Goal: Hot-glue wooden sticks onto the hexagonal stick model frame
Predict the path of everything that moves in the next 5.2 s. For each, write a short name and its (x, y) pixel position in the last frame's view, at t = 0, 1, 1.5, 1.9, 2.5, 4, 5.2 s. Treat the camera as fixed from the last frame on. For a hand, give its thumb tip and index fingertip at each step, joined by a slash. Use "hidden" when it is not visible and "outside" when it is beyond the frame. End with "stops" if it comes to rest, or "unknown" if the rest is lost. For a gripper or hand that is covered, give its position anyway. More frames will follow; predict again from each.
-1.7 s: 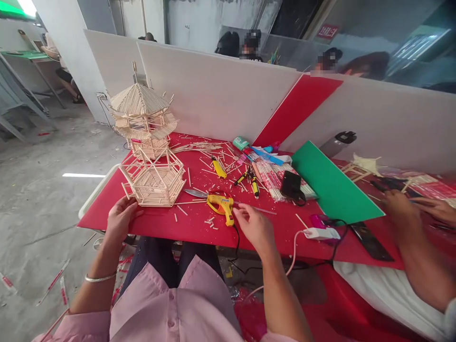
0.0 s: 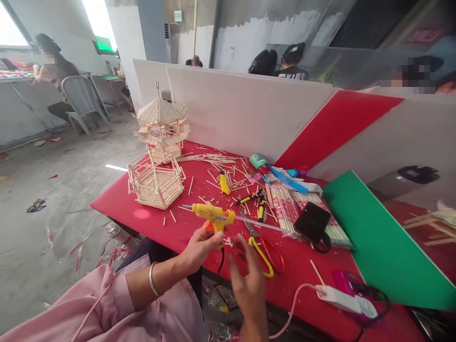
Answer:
yellow hot glue gun: (214, 217) (253, 231) (240, 214) (222, 224) (281, 266) (249, 252) (241, 243)
hexagonal stick model frame: (158, 181) (160, 180) (189, 180) (193, 177) (193, 177) (193, 177) (195, 181)
left hand: (223, 233)/(227, 233) (141, 188)/(142, 183) (173, 193)/(174, 183) (165, 190)/(169, 187) (222, 301)/(245, 284) (213, 242)/(211, 237) (166, 169)/(169, 172)
right hand: (235, 251)/(239, 235) (239, 238)/(250, 243) (219, 216)/(225, 219) (202, 226)/(214, 230) (256, 261)/(269, 273) (241, 259)/(255, 264) (215, 193)/(211, 193)

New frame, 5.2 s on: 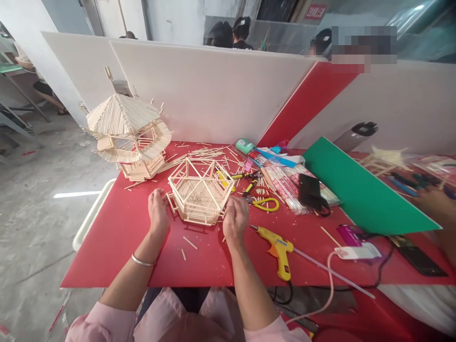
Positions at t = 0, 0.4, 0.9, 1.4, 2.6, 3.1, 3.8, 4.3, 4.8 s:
right hand: (233, 201)/(224, 201) (233, 202)/(222, 205) (223, 208)/(217, 218) (219, 210)/(216, 222) (240, 203)/(234, 192) (234, 203)/(230, 195) (234, 205)/(230, 198) (239, 205)/(236, 197) (243, 205)/(241, 198)

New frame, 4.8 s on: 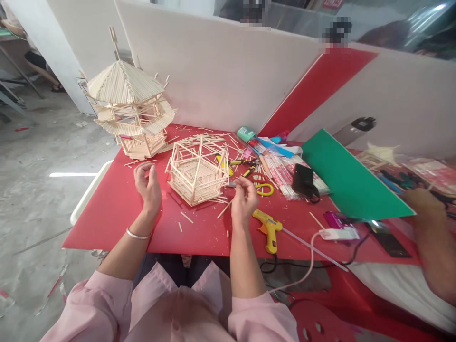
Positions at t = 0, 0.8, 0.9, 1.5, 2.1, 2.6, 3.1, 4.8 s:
yellow-handled scissors: (260, 188) (260, 188) (260, 188) (250, 187) (265, 176) stops
yellow utility knife: (223, 164) (223, 164) (223, 164) (223, 164) (223, 164) (223, 164) hidden (228, 156)
right hand: (239, 184)/(238, 178) (234, 217)/(226, 214) (239, 212)/(231, 210) (259, 187)/(252, 180) (260, 174)/(262, 171) (220, 208)/(200, 201) unknown

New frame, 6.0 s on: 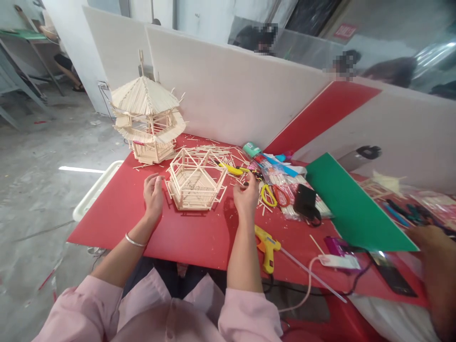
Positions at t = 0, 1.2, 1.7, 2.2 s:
right hand: (238, 183)/(246, 172) (234, 184)/(227, 180) stops

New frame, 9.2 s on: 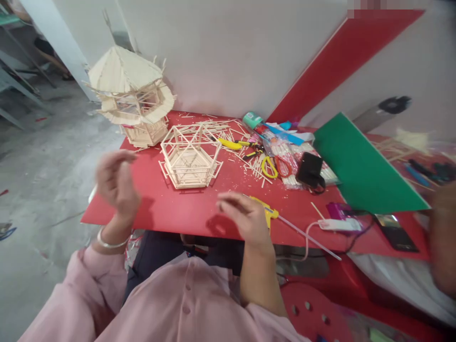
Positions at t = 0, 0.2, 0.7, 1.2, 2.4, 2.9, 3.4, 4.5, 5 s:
right hand: (223, 205)/(218, 199) (230, 172)/(230, 167) (232, 166)/(229, 162) (231, 163)/(225, 156) (225, 165)/(210, 171) (217, 169)/(202, 178) (231, 168)/(229, 164) (221, 169)/(217, 165) (220, 170)/(214, 167)

